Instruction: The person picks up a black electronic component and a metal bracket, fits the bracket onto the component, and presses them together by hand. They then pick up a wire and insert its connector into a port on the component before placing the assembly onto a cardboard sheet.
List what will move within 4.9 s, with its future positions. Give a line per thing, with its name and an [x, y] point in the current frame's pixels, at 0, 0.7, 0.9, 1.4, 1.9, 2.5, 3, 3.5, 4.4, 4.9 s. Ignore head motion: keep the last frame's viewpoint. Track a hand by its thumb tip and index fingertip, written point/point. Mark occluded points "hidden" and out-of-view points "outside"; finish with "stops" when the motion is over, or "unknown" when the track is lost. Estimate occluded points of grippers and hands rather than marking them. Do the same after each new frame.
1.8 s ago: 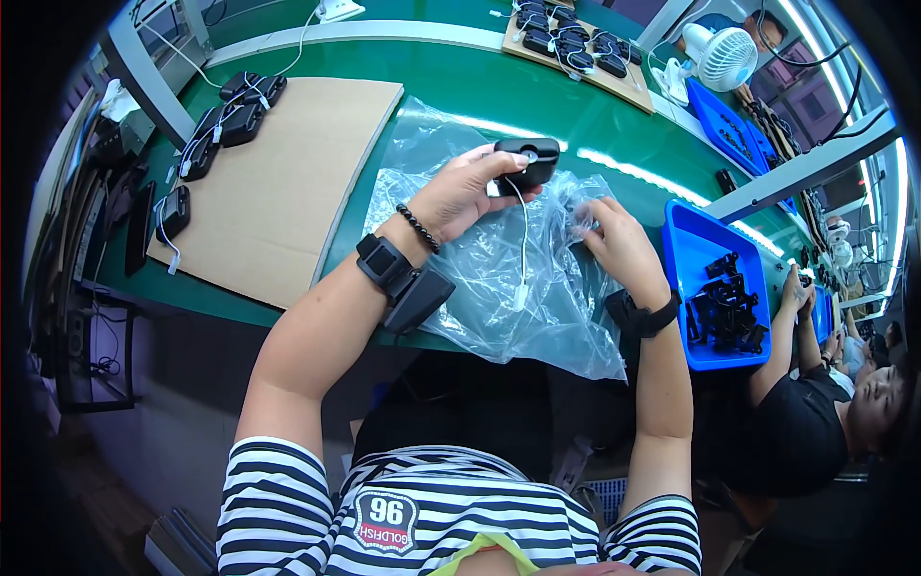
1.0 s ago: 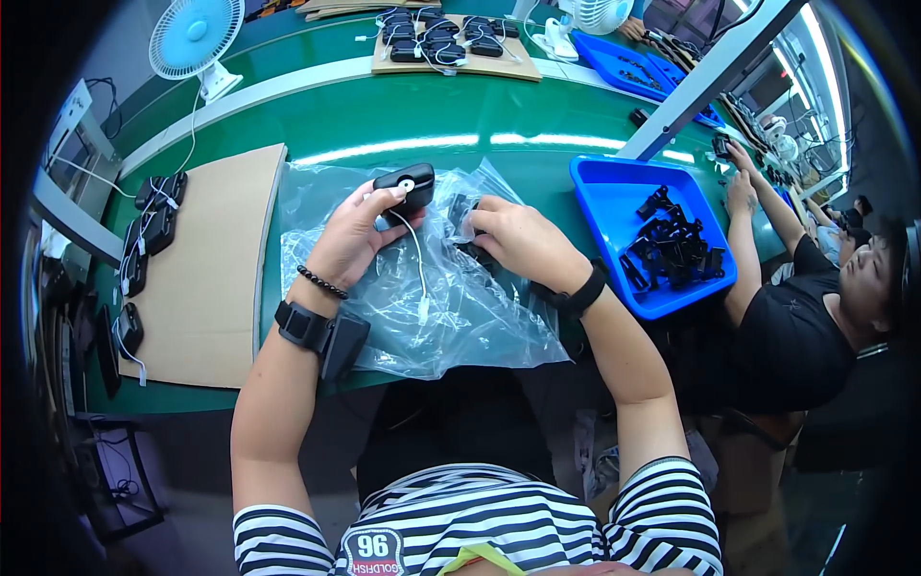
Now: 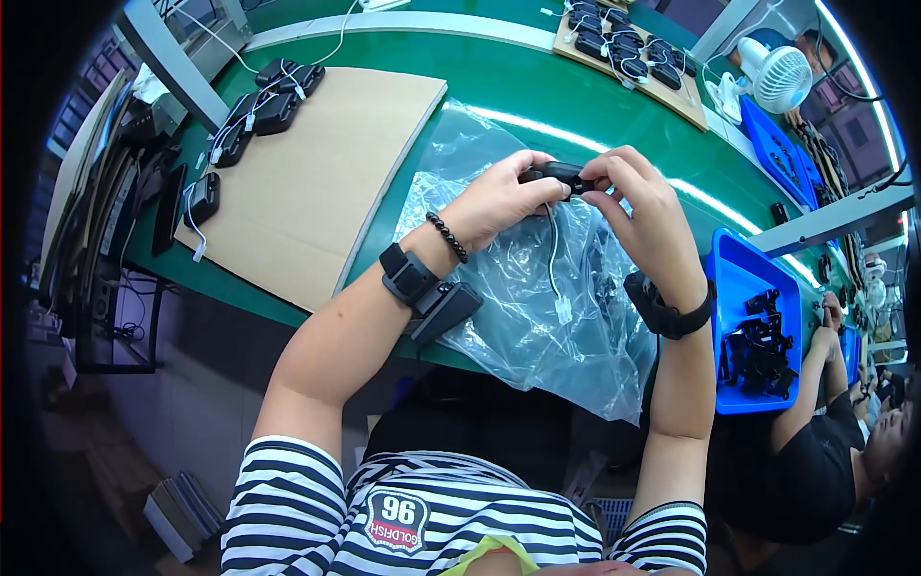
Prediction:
left hand: [565, 192]/[562, 173] [559, 192]/[558, 163] [560, 190]/[555, 161] [565, 192]/[550, 156] [560, 184]/[548, 152] [553, 186]/[539, 156] [546, 185]/[543, 155] [548, 185]/[543, 160] [546, 181]/[554, 159] [552, 183]/[556, 164]
right hand: [591, 197]/[590, 177] [582, 200]/[588, 183] [583, 192]/[592, 177] [581, 173]/[600, 176] [578, 180]/[588, 162] [575, 186]/[587, 175] [566, 184]/[585, 171] [572, 180]/[581, 166] [570, 177]/[568, 157] [568, 178]/[569, 157]

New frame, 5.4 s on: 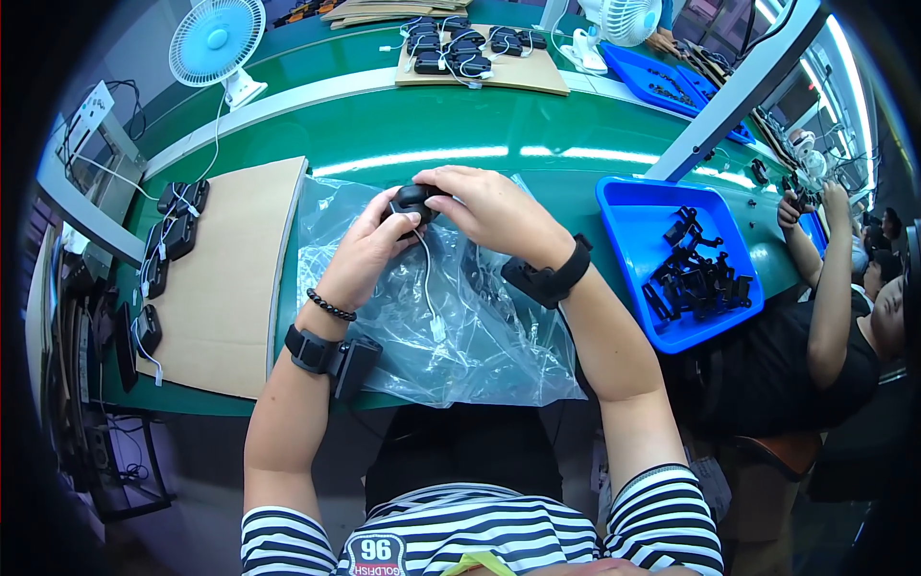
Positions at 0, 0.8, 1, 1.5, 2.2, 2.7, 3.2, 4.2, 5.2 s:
black device with white cable: [414, 202] [407, 205] [410, 200] [423, 200] [420, 200] [421, 203] [416, 206] [397, 209] [411, 205]

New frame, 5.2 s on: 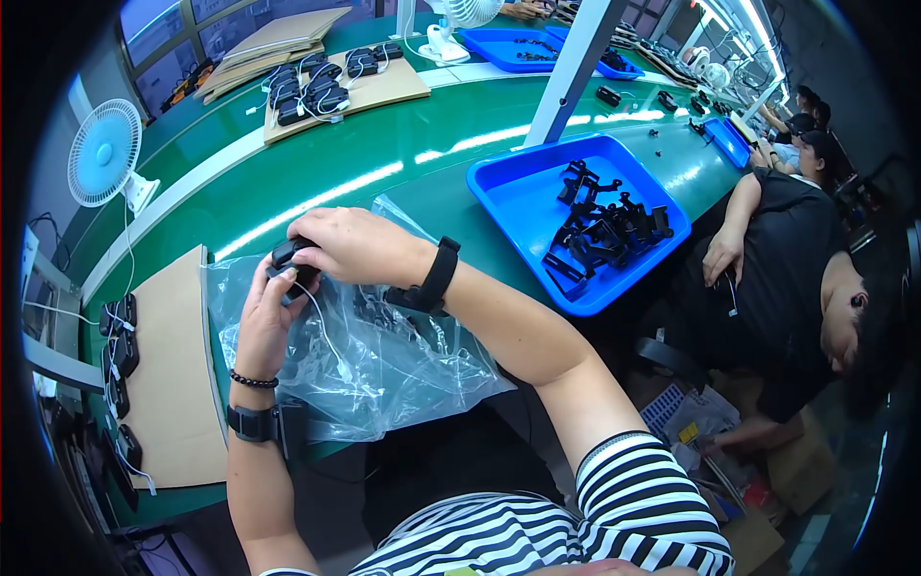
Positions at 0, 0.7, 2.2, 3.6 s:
black device with white cable: [295, 261] [275, 269] [272, 277] [362, 191]
left hand: [285, 272]/[290, 247] [271, 271]/[279, 254] [268, 267]/[278, 248] [335, 237]/[325, 223]
right hand: [299, 257]/[299, 240] [289, 260]/[292, 243] [296, 257]/[296, 246] [337, 225]/[320, 181]

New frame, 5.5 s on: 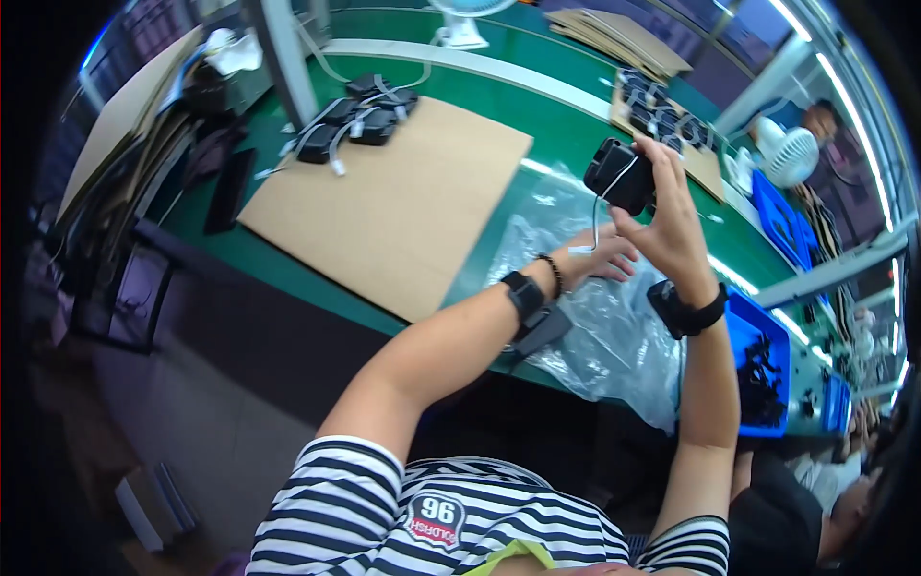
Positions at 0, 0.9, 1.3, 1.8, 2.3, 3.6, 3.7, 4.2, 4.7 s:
black device with white cable: [622, 176] [692, 222] stops
black device with white cable: hidden [576, 230] [589, 236] [597, 230] [598, 233] [576, 229] [563, 223] [555, 219] [568, 230]
black mounting bracket: hidden hidden [753, 351] [691, 262] [636, 236] [632, 253] [626, 252] [626, 254] [633, 262]
left hand: [641, 250]/[643, 246] [608, 208]/[623, 227] [611, 211]/[626, 230] [622, 212]/[625, 224] [624, 218]/[612, 222] [626, 218]/[618, 219] [623, 218]/[616, 218] [621, 219]/[616, 222] [630, 230]/[626, 231]
right hand: [620, 209]/[636, 140] [707, 313]/[717, 304] [751, 354]/[759, 352] [701, 272]/[698, 255] [631, 276]/[625, 261] [657, 302]/[668, 292] [651, 291]/[662, 290] [647, 300]/[644, 294] [663, 308]/[663, 304]

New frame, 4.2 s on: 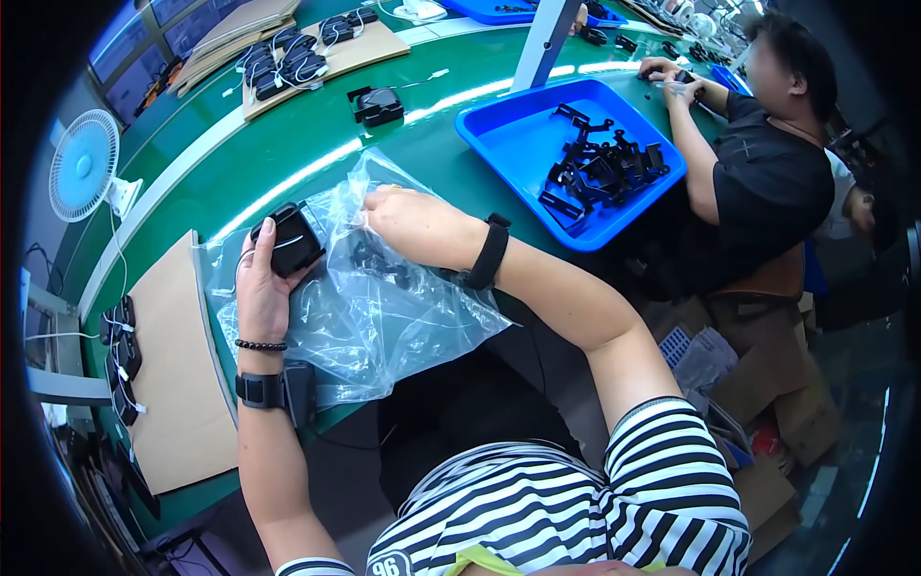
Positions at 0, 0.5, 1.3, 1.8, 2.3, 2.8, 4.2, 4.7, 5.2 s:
small black screw: hidden hidden [303, 173] [297, 204] [292, 212] stops
left hand: [266, 222]/[279, 217] [278, 220]/[292, 213] [286, 218]/[292, 213] [293, 223]/[283, 211] [297, 226]/[287, 212] [313, 233]/[282, 215] stops
right hand: [377, 231]/[372, 227] [395, 220]/[394, 216] [313, 176]/[299, 173] [311, 197]/[288, 196] [304, 210]/[279, 207] [300, 222]/[275, 217] [300, 221]/[284, 213] stops

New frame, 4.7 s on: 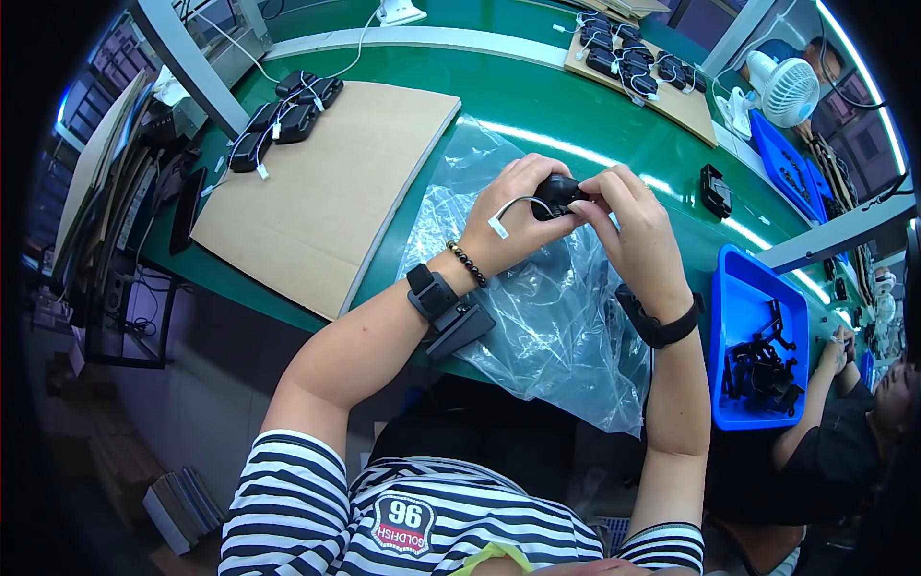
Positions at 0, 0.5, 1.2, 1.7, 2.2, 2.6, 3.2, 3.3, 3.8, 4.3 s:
right hand: [583, 206]/[589, 189] [585, 205]/[591, 190] [590, 206]/[591, 187] [585, 201]/[599, 190] [579, 192]/[600, 198] [578, 191]/[602, 204] [586, 203]/[600, 199] [585, 204]/[599, 201] [583, 194]/[600, 207] [582, 191]/[594, 178]

